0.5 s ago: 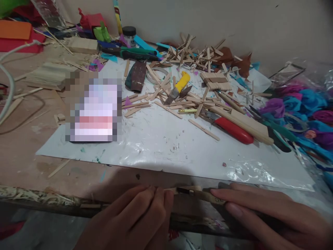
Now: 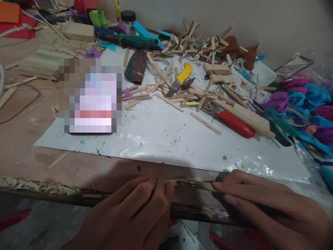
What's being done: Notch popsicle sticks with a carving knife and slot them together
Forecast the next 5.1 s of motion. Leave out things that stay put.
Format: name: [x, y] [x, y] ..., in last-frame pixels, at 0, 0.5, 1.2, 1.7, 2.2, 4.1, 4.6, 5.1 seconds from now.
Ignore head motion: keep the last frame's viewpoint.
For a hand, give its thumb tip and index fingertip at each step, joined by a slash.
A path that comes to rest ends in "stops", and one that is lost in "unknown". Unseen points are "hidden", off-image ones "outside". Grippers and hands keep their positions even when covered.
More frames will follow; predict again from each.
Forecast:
wooden-handled carving knife: [221, 191] [216, 192] [217, 192] [218, 195] [221, 196] [254, 172] [252, 162] [251, 149]
notched popsicle stick: [176, 181] [175, 182] [174, 182] [175, 182] [174, 182] [177, 185] [183, 157] outside
notched popsicle stick: [206, 123] [206, 123] [206, 123] [206, 123] [206, 123] [206, 123] [206, 123] [208, 96]
left hand: [192, 222]/[199, 188] [174, 208]/[184, 190] [173, 214]/[185, 190] [174, 211]/[184, 191] [175, 216]/[185, 192] [180, 193]/[179, 198] [194, 161]/[188, 172] [239, 14]/[205, 34]
right hand: [235, 197]/[222, 192] [232, 193]/[221, 188] [232, 194]/[218, 191] [230, 192]/[220, 190] [235, 196]/[226, 191] [254, 185]/[249, 168] [229, 135]/[222, 136] [228, 109]/[218, 106]

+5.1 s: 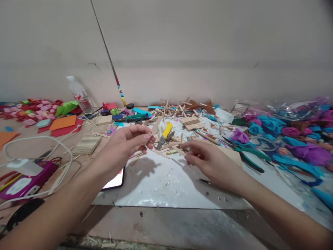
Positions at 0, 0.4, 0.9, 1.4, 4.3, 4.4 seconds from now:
wooden-handled carving knife: [207, 183] [207, 183] [207, 183] [207, 183] hidden [229, 214]
notched popsicle stick: [153, 133] [155, 142] [164, 149] [164, 153] [173, 228] [175, 229]
notched popsicle stick: [181, 151] [175, 151] [173, 159] [172, 163] [199, 176] [199, 176]
left hand: [166, 140]/[161, 139] [170, 150]/[164, 149] [176, 159]/[171, 167] [168, 164]/[170, 168] outside outside/[179, 249]
right hand: [194, 157]/[190, 155] [187, 155]/[188, 158] [184, 164]/[178, 169] [180, 170]/[177, 175] unknown

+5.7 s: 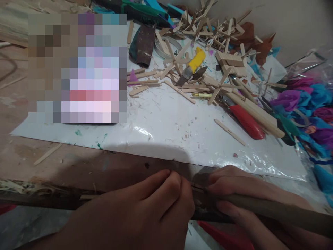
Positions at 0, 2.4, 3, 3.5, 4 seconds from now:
wooden-handled carving knife: [271, 210] [277, 231] hidden hidden [225, 242]
left hand: [189, 212]/[199, 198] [191, 220]/[194, 206] [191, 221]/[195, 202] [194, 223]/[196, 201] [198, 226]/[191, 215]
right hand: [228, 211]/[224, 188] [240, 214]/[235, 198] unknown

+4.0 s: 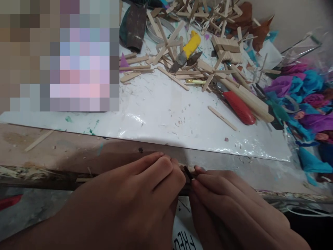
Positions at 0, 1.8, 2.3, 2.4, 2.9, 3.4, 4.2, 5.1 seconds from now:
wooden-handled carving knife: [213, 212] [223, 213] [226, 214] [227, 214] [229, 214] [228, 214] hidden [245, 216]
left hand: [188, 199]/[185, 193] [187, 197]/[190, 185] [184, 193]/[189, 184] [184, 193]/[189, 184] [184, 195]/[189, 184] [185, 197]/[188, 186] [188, 196]/[185, 195] [189, 202]/[186, 187]
right hand: [206, 190]/[201, 201] [210, 200]/[202, 187] unknown

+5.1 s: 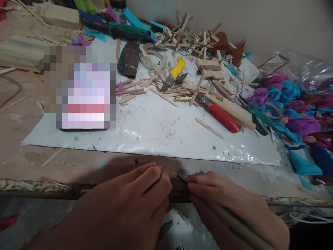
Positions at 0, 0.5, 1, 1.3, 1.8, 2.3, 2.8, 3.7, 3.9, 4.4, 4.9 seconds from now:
wooden-handled carving knife: [226, 217] [254, 212] [260, 188] [241, 180] [233, 184] [232, 182] [232, 181] [233, 187] [235, 192] [237, 196] [242, 198]
left hand: [177, 206]/[179, 194] [164, 188]/[183, 185] [164, 180]/[177, 183] [167, 182]/[174, 188] [163, 186]/[173, 187] [161, 186]/[172, 189] [162, 188]/[173, 189] [161, 190]/[173, 190] [161, 189]/[172, 192] [160, 187]/[174, 192] [158, 186]/[174, 194]
right hand: [209, 199]/[202, 198] [218, 195]/[228, 196] [228, 180]/[226, 181] [207, 174]/[211, 180] [200, 178]/[204, 188] [204, 175]/[206, 181] [205, 174]/[208, 182] [203, 180]/[205, 184] [203, 183]/[206, 186] [205, 185]/[206, 187] [206, 184]/[206, 190]

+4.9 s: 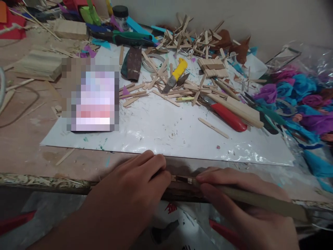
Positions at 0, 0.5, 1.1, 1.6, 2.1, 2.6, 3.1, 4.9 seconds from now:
wooden-handled carving knife: [245, 197] [233, 192] [256, 188] [259, 197] [235, 175] [228, 173] [238, 188] hidden
notched popsicle stick: [174, 178] [172, 177] [174, 178] [172, 171] [173, 171] [172, 171] [172, 172] [189, 106]
left hand: [161, 185]/[177, 193] [163, 186]/[177, 193] [173, 182]/[178, 190] [162, 178]/[176, 183] [162, 184]/[176, 187] [157, 186]/[172, 192] [160, 185]/[175, 188] [224, 79]/[206, 84]
right hand: [209, 182]/[209, 188] [208, 180]/[208, 188] [223, 174]/[224, 178] [220, 187]/[225, 185] [206, 169]/[206, 174] [203, 165]/[203, 175] [211, 178]/[209, 176] unknown

